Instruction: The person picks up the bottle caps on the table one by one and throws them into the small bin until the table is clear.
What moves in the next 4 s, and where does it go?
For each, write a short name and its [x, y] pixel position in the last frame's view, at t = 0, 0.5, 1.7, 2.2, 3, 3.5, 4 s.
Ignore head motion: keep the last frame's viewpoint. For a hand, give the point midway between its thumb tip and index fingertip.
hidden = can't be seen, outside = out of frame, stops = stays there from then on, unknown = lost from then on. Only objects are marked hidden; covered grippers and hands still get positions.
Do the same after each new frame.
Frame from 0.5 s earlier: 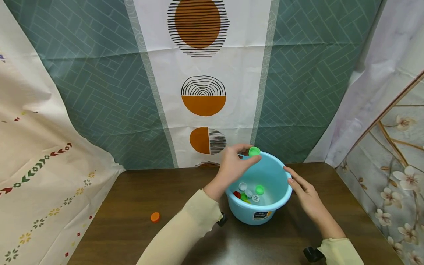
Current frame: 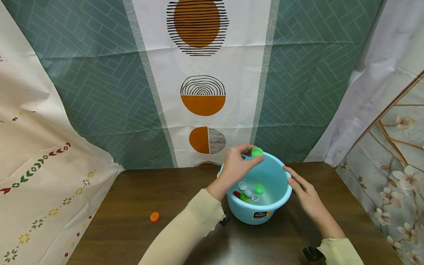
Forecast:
green bottle cap: [257, 152] [255, 198] stops
left hand: [259, 153] [259, 154] [230, 150] [202, 158] [166, 182] [160, 209] [158, 217]

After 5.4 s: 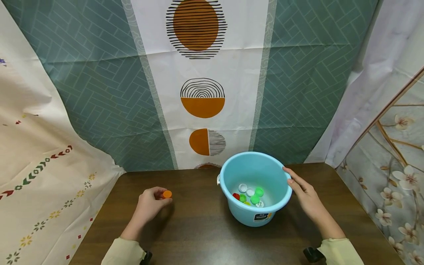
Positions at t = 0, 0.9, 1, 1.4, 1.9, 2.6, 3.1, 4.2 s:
orange bottle cap: [167, 194] [183, 174] [185, 172] [193, 165] [204, 159] [224, 157] [239, 156] [241, 196]
left hand: [167, 197] [183, 176] [185, 174] [194, 166] [205, 161] [226, 157] [241, 157] [250, 157]

